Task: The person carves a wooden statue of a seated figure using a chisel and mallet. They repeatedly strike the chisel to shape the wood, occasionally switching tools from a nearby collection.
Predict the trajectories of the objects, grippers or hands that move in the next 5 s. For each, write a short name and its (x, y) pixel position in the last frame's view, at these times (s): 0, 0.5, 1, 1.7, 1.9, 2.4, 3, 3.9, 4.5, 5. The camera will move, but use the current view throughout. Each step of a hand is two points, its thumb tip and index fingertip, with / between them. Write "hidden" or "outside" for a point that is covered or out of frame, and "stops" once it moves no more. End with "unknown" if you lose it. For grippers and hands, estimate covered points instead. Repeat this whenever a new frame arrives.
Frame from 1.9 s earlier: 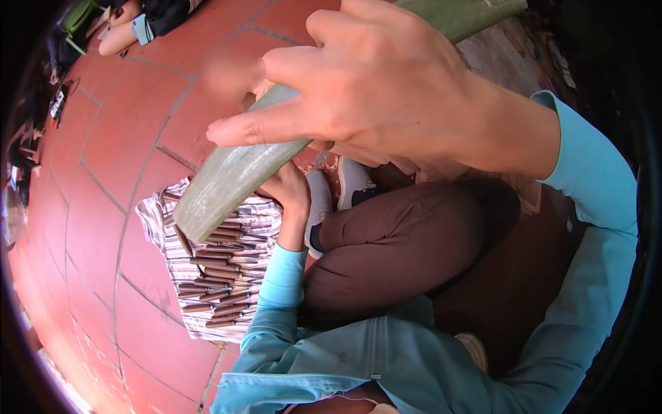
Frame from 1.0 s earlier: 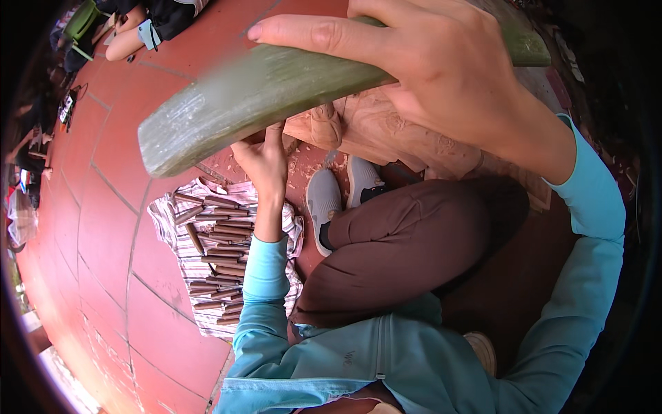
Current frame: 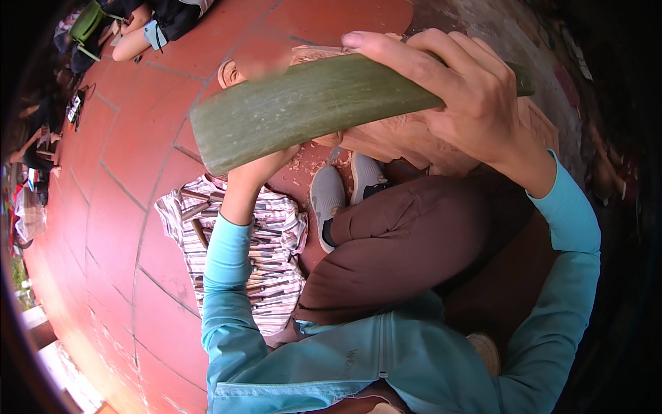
green club-shaped mallet: (357, 93) (390, 118) (498, 163) (452, 176) (481, 176) (494, 157) (532, 144) (455, 215) (443, 208) (445, 207)
thin chisel with dark wooden handle: hidden hidden (356, 123) (366, 136) (349, 134) (345, 120) (348, 125) (340, 177) (364, 154) (359, 148)
left hand: (300, 128)/(300, 115) (333, 139)/(331, 116) (385, 99)/(362, 124) (404, 151)/(379, 144) (390, 137)/(367, 129) (382, 122)/(373, 109) (372, 124)/(364, 114) (381, 185)/(345, 182) (410, 159)/(368, 167) (396, 141)/(368, 157)
right hand: (408, 78)/(366, 46) (433, 106)/(396, 70) (480, 125)/(474, 104) (471, 125)/(447, 120) (474, 124)/(464, 104) (473, 120)/(467, 89) (465, 110)/(473, 105) (470, 135)/(437, 143) (473, 138)/(428, 173) (472, 137)/(433, 165)

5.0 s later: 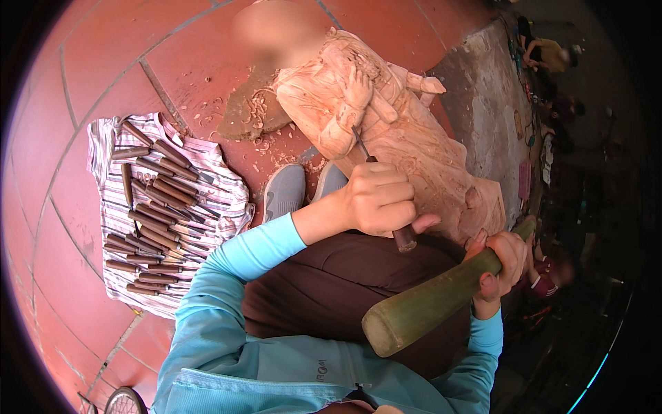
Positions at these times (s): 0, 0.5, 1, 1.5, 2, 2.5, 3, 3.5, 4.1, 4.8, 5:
green club-shaped mallet: (450, 291) (467, 302) (464, 301) (464, 305) (444, 254) (449, 274) (479, 320) (435, 263) (427, 289) (432, 298) (430, 294)
thin chisel with dark wooden handle: (388, 197) (388, 198) (384, 196) (382, 196) (376, 187) (377, 191) (369, 195) (356, 198) (340, 199) (336, 193) (313, 196)
left hand: (429, 211)/(394, 210) (429, 204)/(400, 209) (424, 205)/(393, 210) (421, 201)/(389, 209) (419, 188)/(381, 200) (416, 184)/(390, 196) (409, 195)/(377, 206) (401, 215)/(373, 208) (375, 216)/(349, 213) (363, 195)/(342, 199) (340, 198)/(327, 199)
right hand: (482, 235)/(479, 273) (484, 233)/(500, 266) (485, 234)/(500, 262) (486, 235)/(508, 271) (489, 220)/(500, 227) (486, 224)/(499, 222) (494, 223)/(512, 258) (462, 231)/(447, 242) (452, 250)/(451, 249) (460, 247)/(436, 277) (458, 251)/(442, 287)

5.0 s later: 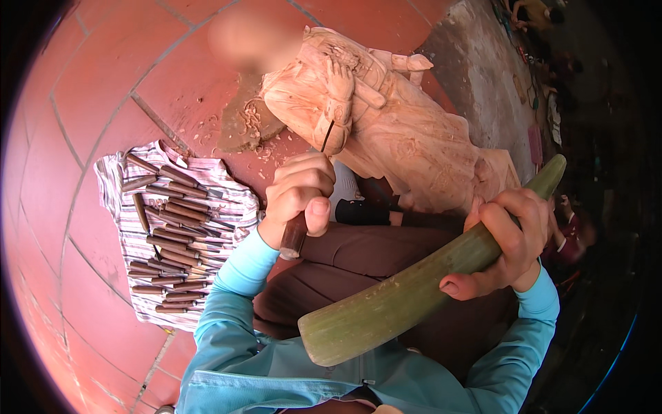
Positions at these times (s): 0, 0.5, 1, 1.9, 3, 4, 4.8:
green club-shaped mallet: (434, 277) (435, 282) (441, 291) (450, 276) (450, 280) (409, 282) (432, 248)
thin chisel with dark wooden handle: (306, 195) (314, 188) (331, 192) (324, 188) (276, 151) (298, 177) (317, 178)
left hand: (333, 193)/(321, 196) (335, 186)/(326, 189) (360, 189)/(341, 197) (358, 185)/(334, 193) (310, 145)/(281, 141) (317, 175)/(292, 186) (336, 176)/(322, 173)
right hand: (463, 228)/(442, 269) (469, 217)/(424, 295) (450, 241)/(423, 289) (432, 242)/(409, 276) (436, 250)/(432, 290) (410, 258)/(392, 277) (423, 225)/(404, 251)

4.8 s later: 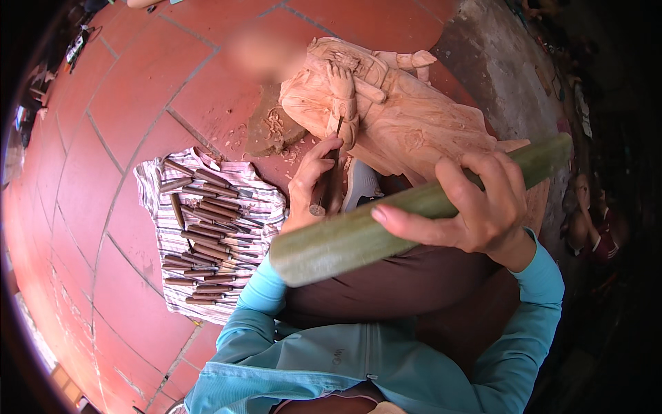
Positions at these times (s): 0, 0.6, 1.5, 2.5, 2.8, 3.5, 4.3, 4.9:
green club-shaped mallet: (414, 217) (408, 247) (422, 219) (394, 204) (401, 200) (409, 193) stops
thin chisel with dark wooden handle: (328, 171) (319, 170) (284, 187) (211, 239) (216, 237) stops
left hand: (343, 167)/(326, 162) (340, 163)/(320, 166) (314, 183)/(289, 189) (217, 236)/(199, 238) (211, 234)/(193, 235) (247, 268)/(251, 281) (220, 280)/(218, 291) (223, 266)/(227, 269)
right hand: (410, 198)/(378, 214) (407, 217)/(368, 251) (417, 194)/(384, 211) (447, 180)/(406, 168) (453, 181)/(416, 167) (451, 180)/(427, 160) stops

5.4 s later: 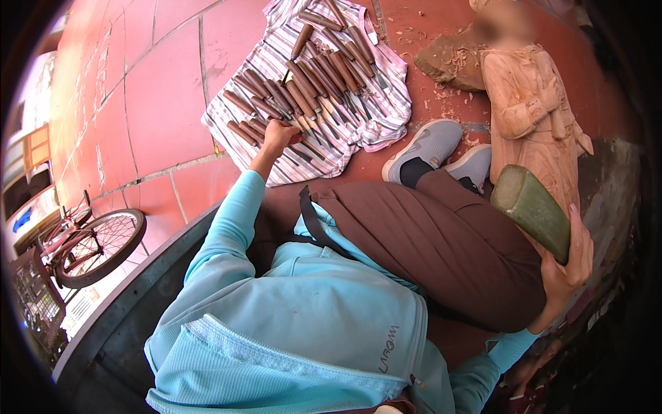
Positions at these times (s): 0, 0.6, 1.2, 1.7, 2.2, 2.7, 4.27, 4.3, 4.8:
green club-shaped mallet: (536, 211) (536, 211) (540, 212) (579, 246) (551, 280) (540, 272) (562, 266) (562, 270) (555, 276)
steel gouge with brown wooden handle: hidden hidden (338, 99) (398, 22) (554, 197) (540, 186) (553, 180) (551, 181) (549, 186)
left hand: (296, 125)/(294, 128) (359, 110)/(347, 117) (350, 99)/(344, 102) (427, 44)/(410, 20) (557, 236)/(570, 232) (543, 227)/(545, 213) (569, 211)/(558, 198) (566, 215)/(556, 202) (564, 220)/(555, 205)
right hand: (561, 238)/(573, 207) (561, 237)/(574, 206) (564, 238)/(577, 206) (571, 245)/(594, 246) (564, 242)/(578, 255) (561, 244)/(570, 256) (587, 235)/(593, 247) (587, 237)/(592, 250) (578, 241)/(586, 256)

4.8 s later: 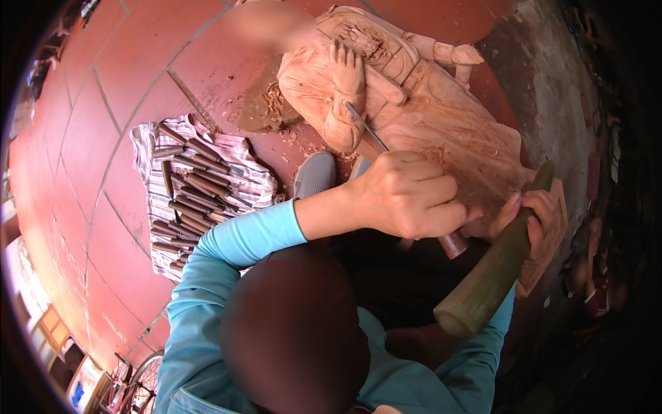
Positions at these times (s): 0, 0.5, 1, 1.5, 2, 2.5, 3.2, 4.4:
green club-shaped mallet: (496, 266) (504, 256) (515, 254) (512, 268) (504, 255) (494, 258) (508, 255) (482, 252)
steel gouge with brown wooden handle: (409, 186) (408, 184) (411, 190) (410, 186) (403, 183) (404, 189) (402, 183) (382, 194)
left hand: (464, 204)/(428, 207) (465, 197)/(428, 196) (470, 205)/(436, 213) (466, 201)/(435, 200) (459, 199)/(429, 200) (462, 203)/(428, 210) (457, 190)/(428, 197) (437, 220)/(404, 219)
right hand: (518, 191)/(532, 219) (525, 180)/(542, 199) (524, 181)/(541, 202) (523, 188)/(544, 212) (522, 183)/(533, 205) (517, 185)/(530, 209) (523, 181)/(539, 203) (517, 191)/(527, 215)

